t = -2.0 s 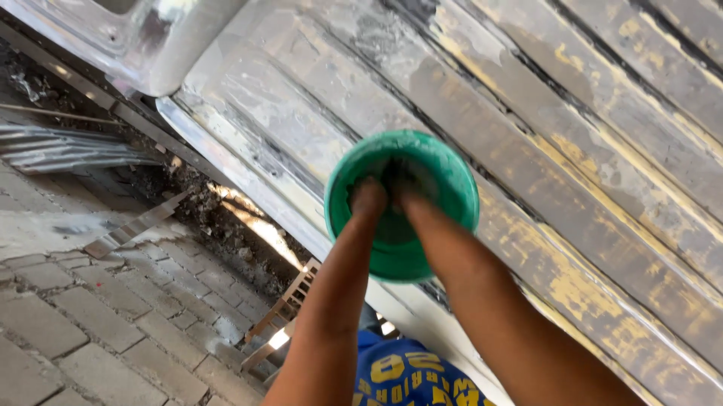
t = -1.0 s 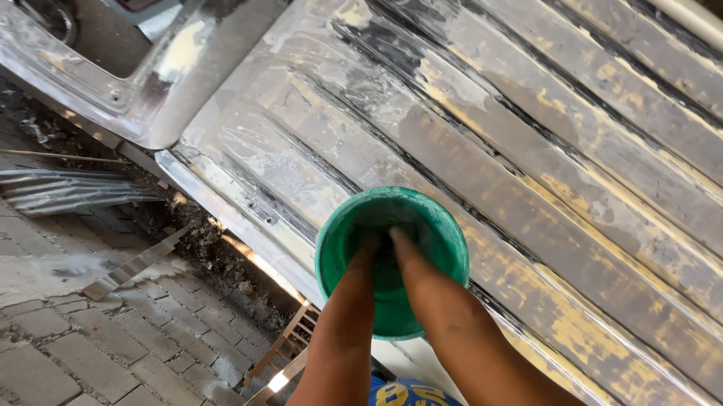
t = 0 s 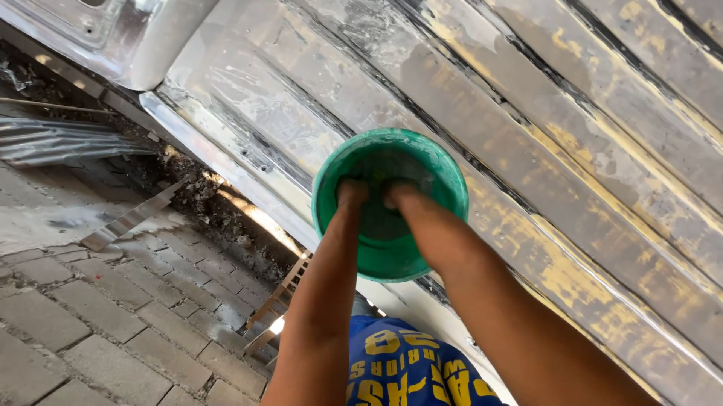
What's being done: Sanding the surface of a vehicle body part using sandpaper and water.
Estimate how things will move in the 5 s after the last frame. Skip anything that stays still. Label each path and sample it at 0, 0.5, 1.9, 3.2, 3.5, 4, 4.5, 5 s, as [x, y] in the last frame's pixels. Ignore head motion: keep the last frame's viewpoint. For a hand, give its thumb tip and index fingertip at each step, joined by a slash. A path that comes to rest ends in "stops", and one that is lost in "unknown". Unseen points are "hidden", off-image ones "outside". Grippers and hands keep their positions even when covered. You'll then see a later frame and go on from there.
yellow and gray rag: [371, 157] [376, 152] [375, 148] [371, 163] [376, 147] [377, 160] [378, 172] [402, 138]
left hand: [366, 185]/[362, 184] [374, 156]/[374, 164] [370, 149]/[375, 143] [362, 158]/[368, 154] [362, 161]/[371, 155] [364, 176]/[359, 186] [356, 179]/[355, 185] [387, 156]/[397, 145]
right hand: [386, 191]/[384, 189] [385, 145]/[389, 148] [373, 145]/[380, 141] [393, 148]/[388, 144] [374, 137]/[376, 138] [383, 166]/[378, 154] [393, 178]/[380, 167] [402, 140]/[398, 144]

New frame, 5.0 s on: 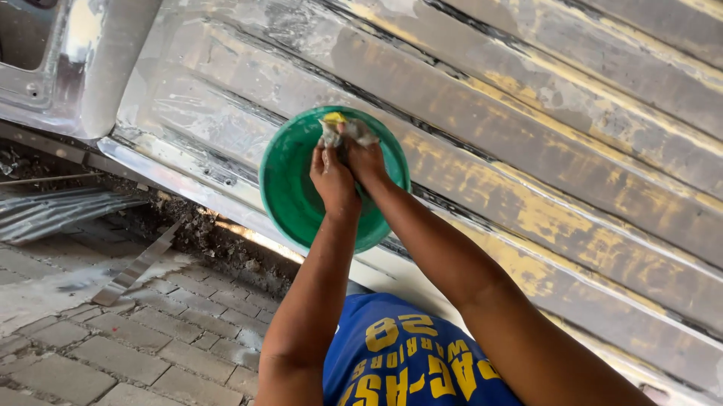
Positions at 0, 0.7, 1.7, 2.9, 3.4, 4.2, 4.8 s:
yellow and gray rag: [340, 129] [485, 151] [551, 270] [615, 314] [615, 313] [722, 322] [701, 296]
dark folded sandpaper: hidden [465, 149] [464, 207] [565, 273] [564, 265] [581, 274] [611, 281]
left hand: [325, 149]/[333, 136] [459, 153]/[461, 140] [465, 210]/[466, 198] [551, 276]/[564, 272] [551, 269]/[563, 267] [569, 280]/[582, 274] [595, 290]/[612, 284]
right hand: [339, 130]/[340, 136] [503, 147]/[489, 140] [537, 281]/[555, 268] [589, 305]/[611, 307] [588, 305]/[610, 306] [697, 311]/outside [684, 304]/[700, 301]

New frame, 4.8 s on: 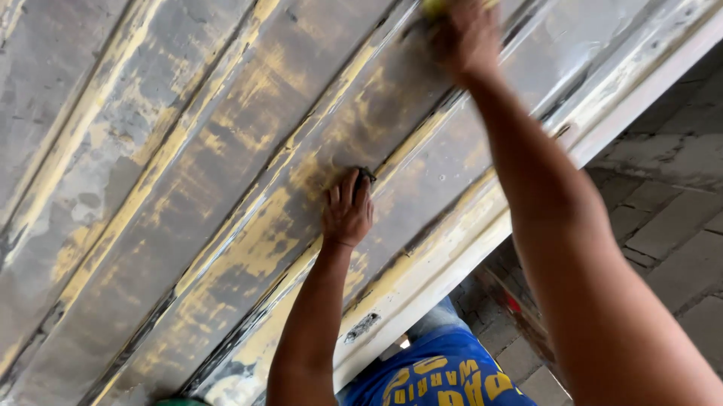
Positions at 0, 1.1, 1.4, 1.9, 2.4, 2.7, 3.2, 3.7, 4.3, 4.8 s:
yellow and gray rag: [445, 10] [439, 136] [451, 137] [447, 133] stops
dark folded sandpaper: [364, 177] [362, 176] [455, 57] [423, 96] [399, 128] [462, 50] [437, 80] [397, 127] [397, 126] [404, 121]
left hand: [369, 203]/[365, 182] [361, 191]/[364, 175] [452, 72]/[460, 58] [420, 108]/[431, 93] [402, 136]/[410, 120] [459, 69]/[467, 54] [431, 100]/[441, 83] [396, 141]/[402, 128] [397, 139]/[404, 124] [400, 135]/[407, 120]
right hand: [448, 44]/[454, 10] [423, 176]/[426, 140] [430, 172]/[435, 142] [431, 173]/[435, 140] [430, 173]/[433, 140] [429, 174]/[434, 141] [427, 177]/[433, 144] [428, 174]/[434, 140] stops

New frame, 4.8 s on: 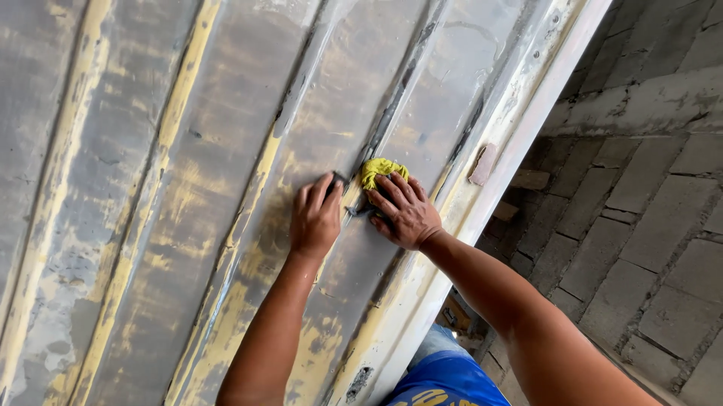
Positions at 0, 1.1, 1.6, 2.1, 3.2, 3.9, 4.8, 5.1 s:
dark folded sandpaper: [337, 183] [370, 147] [371, 136] [385, 110] [379, 80] [368, 114] [315, 182] [330, 70]
left hand: [337, 196]/[339, 182] [371, 156]/[373, 141] [372, 153]/[374, 137] [380, 125]/[387, 107] [374, 96]/[379, 82] [364, 135]/[368, 116] [316, 195]/[313, 183] [327, 94]/[328, 72]

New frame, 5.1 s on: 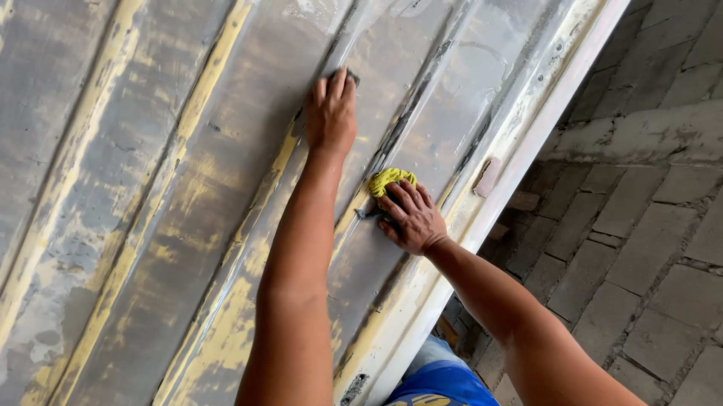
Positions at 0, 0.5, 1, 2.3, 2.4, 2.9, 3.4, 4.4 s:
dark folded sandpaper: [349, 78] [377, 109] [368, 152] [366, 179] [382, 148] [357, 193] [329, 244] [341, 225]
left hand: [345, 100]/[347, 80] [370, 125]/[378, 110] [367, 171]/[373, 155] [367, 194]/[366, 179] [380, 166]/[381, 152] [358, 211]/[357, 194] [329, 262]/[328, 246] [341, 243]/[341, 225]

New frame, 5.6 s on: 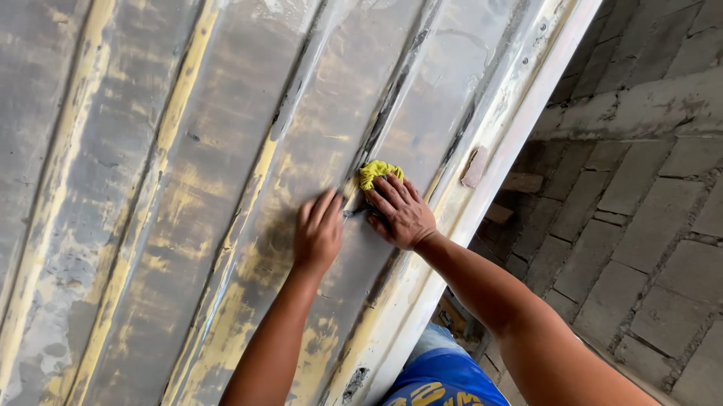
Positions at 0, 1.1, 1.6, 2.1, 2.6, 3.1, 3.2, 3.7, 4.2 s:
yellow and gray rag: [378, 177] [377, 177] [379, 177] [384, 168] [296, 176] [276, 113] [242, 213] [377, 69] [289, 278]
dark folded sandpaper: [339, 197] [311, 100] [307, 117] [317, 229] [316, 232] [317, 227] [318, 227] [319, 229] [271, 309]
left hand: [338, 214]/[338, 196] [305, 125]/[308, 103] [304, 139]/[304, 117] [320, 245]/[314, 229] [320, 248]/[315, 232] [325, 249]/[317, 231] [324, 248]/[316, 232] [324, 248]/[318, 232] [280, 311]/[272, 303]
right hand: [373, 219]/[370, 189] [372, 220]/[370, 188] [374, 218]/[371, 188] [377, 197]/[376, 178] [306, 216]/[291, 196] [292, 151]/[283, 116] [270, 210]/[243, 190] [368, 97]/[372, 73] [301, 289]/[290, 278]

